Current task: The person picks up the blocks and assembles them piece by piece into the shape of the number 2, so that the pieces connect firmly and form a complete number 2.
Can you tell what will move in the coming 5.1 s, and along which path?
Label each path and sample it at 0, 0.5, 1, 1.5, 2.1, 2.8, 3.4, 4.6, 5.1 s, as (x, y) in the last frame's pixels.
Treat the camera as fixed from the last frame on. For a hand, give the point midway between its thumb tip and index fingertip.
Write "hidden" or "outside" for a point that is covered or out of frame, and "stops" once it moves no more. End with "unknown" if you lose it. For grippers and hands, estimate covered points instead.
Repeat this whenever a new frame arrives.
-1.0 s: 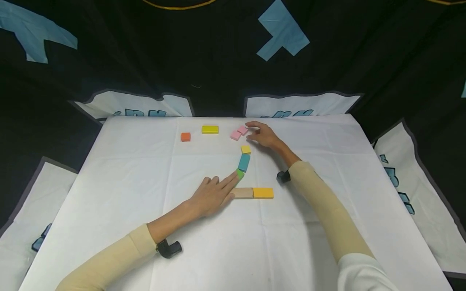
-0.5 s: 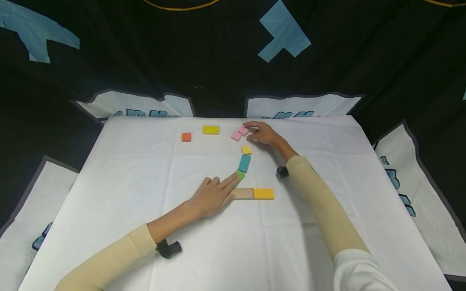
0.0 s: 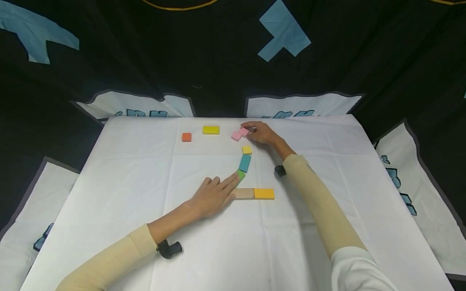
small pink block: (244, 132) (245, 133) (245, 133) (247, 136) (246, 140) stops
right hand: (238, 131) (239, 133) (241, 133) (242, 135) (241, 139) stops

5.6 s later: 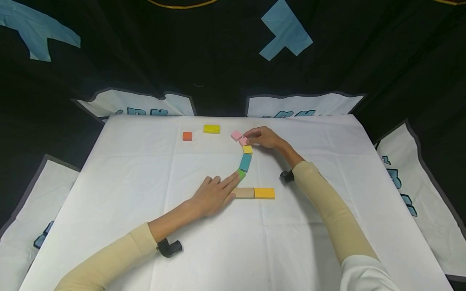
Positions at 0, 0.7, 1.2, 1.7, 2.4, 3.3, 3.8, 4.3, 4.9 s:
right hand: (239, 138) (234, 131) stops

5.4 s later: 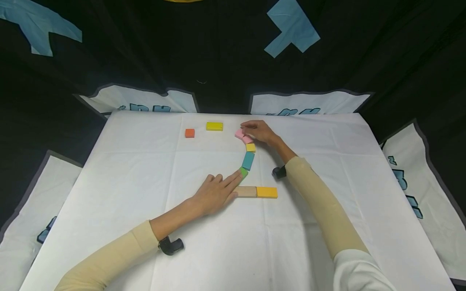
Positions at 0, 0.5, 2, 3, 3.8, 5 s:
left hand: (235, 184) (235, 184) (235, 184) (236, 183) (207, 131) (205, 125)
right hand: (236, 128) (242, 138) (241, 149) stops

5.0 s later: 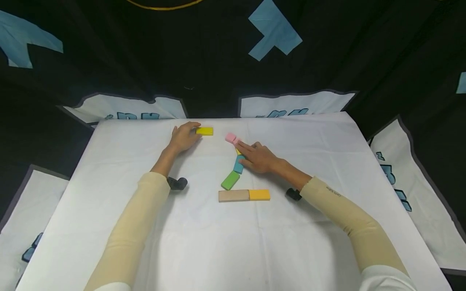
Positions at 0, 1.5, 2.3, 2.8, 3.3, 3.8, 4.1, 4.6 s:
long lemon-yellow block: (205, 131) (213, 134) (217, 136) stops
left hand: (195, 130) (206, 134) (209, 135) (210, 135) unknown

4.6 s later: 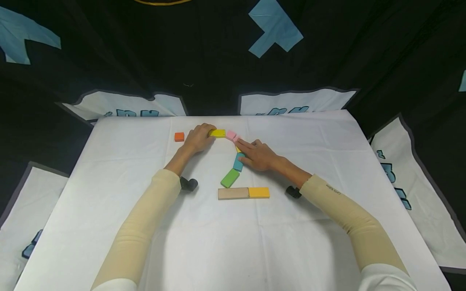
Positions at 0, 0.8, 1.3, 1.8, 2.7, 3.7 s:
small red-orange block: (179, 137) (179, 137) (179, 137) (179, 136) (185, 135) (203, 134)
left hand: (210, 133) (188, 127) (175, 133) (174, 135) (180, 134) (198, 133)

